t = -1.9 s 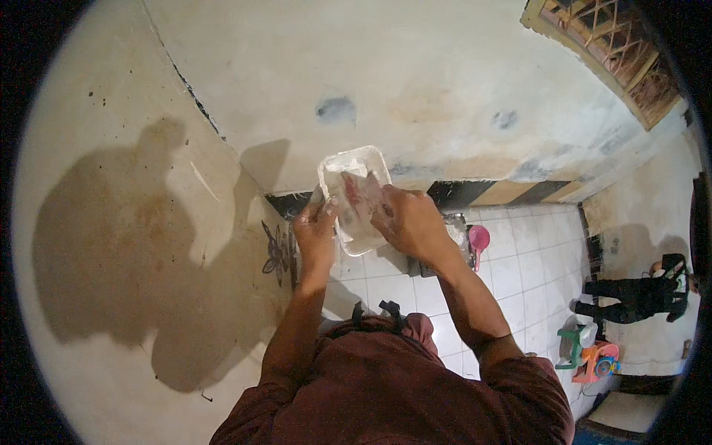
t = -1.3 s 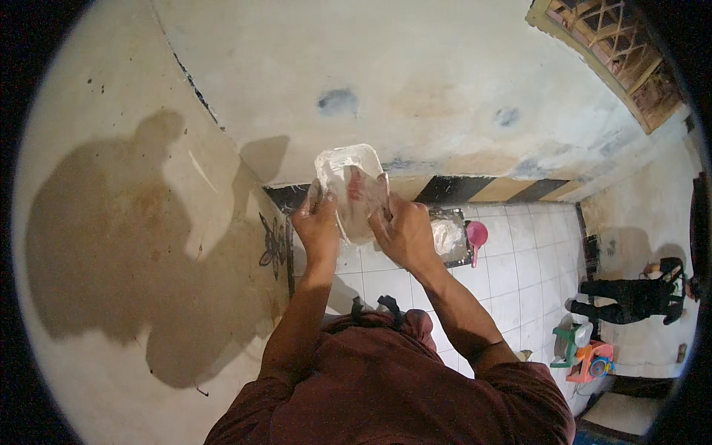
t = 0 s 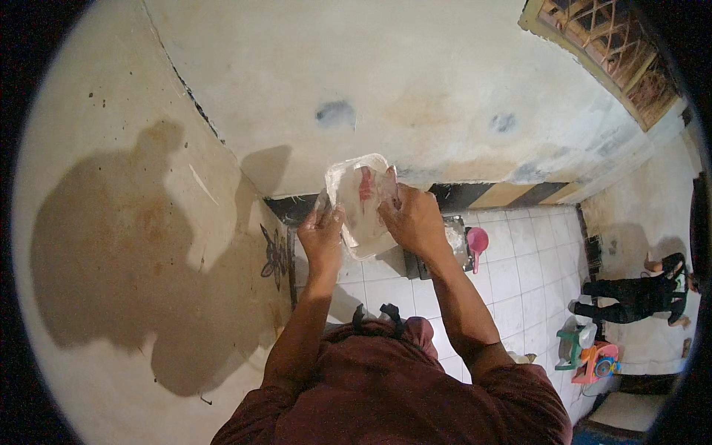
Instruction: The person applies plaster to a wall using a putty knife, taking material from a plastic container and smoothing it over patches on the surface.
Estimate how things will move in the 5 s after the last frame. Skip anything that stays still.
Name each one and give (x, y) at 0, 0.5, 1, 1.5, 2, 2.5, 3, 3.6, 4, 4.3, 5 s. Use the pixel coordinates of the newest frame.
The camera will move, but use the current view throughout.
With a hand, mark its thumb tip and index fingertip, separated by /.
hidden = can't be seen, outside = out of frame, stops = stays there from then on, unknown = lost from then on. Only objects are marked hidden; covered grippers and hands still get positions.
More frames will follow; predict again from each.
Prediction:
clear plastic plaster container: (360, 206) (360, 204) (363, 203) (362, 203) (363, 206) (369, 211) (356, 205) (375, 215) (363, 210) (364, 205) (344, 185)
red plaster-covered putty knife: (378, 187) (388, 186) (388, 194) (380, 185) (374, 190) (367, 202) (396, 184) (372, 201) (404, 184) (409, 192) (411, 163)
left hand: (336, 208)/(329, 194) (339, 207)/(330, 197) (336, 203)/(333, 196) (341, 206)/(331, 193) (345, 207)/(337, 195) (355, 212)/(344, 197) (332, 207)/(330, 200) (359, 214)/(355, 202) (338, 211)/(338, 205) (337, 205)/(338, 200) (308, 178)/(319, 178)
right hand: (387, 203)/(397, 203) (394, 205)/(405, 206) (394, 207)/(406, 208) (389, 199)/(399, 197) (382, 207)/(391, 205) (380, 215)/(380, 217) (419, 204)/(408, 204) (382, 216)/(385, 220) (416, 210)/(407, 212) (418, 218)/(410, 217) (420, 195)/(415, 185)

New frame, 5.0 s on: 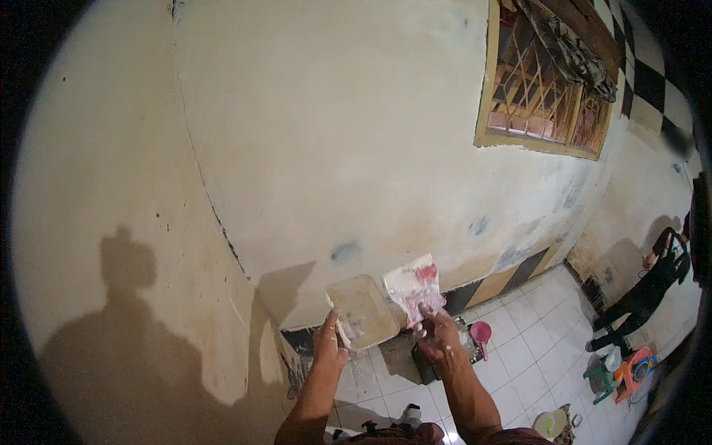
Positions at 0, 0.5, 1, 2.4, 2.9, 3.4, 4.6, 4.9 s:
clear plastic plaster container: (365, 311) (391, 264) (407, 233) (363, 239) (344, 247) (343, 247) (353, 249) (356, 248)
red plaster-covered putty knife: (415, 286) (464, 120) (477, 6) outside outside outside outside outside
left hand: (337, 309)/(343, 308) (365, 262)/(372, 261) (384, 231)/(387, 232) (336, 243)/(340, 238) (311, 255)/(318, 247) (316, 253)/(320, 246) (325, 253)/(330, 249) (327, 255)/(328, 248)
right hand: (426, 308)/(421, 301) (484, 132)/(478, 129) (494, 13)/(487, 10) outside outside outside outside outside

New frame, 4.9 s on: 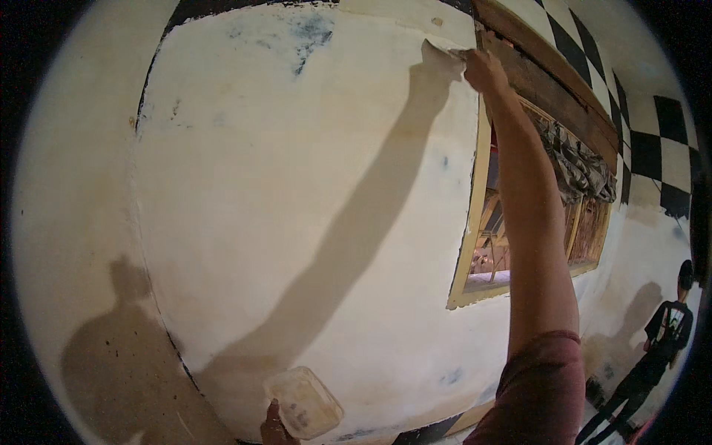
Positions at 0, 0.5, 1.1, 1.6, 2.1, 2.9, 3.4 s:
clear plastic plaster container: (304, 403) (308, 402) (316, 384) (319, 396) (330, 402) (326, 403) (323, 406)
red plaster-covered putty knife: (447, 56) (440, 105) (430, 91) (444, 149) (439, 79) (477, 69) (449, 69)
left hand: (271, 405)/(276, 396) (278, 402)/(286, 397) (298, 412)/(295, 401) (301, 413)/(299, 398) (312, 417)/(312, 405) (300, 406)/(310, 401) (294, 408)/(304, 402)
right hand: (471, 67)/(465, 58) (467, 119)/(459, 110) (459, 104)/(445, 91) (461, 148)/(445, 132) (465, 96)/(457, 87) (486, 89)/(472, 69) (479, 76)/(464, 68)

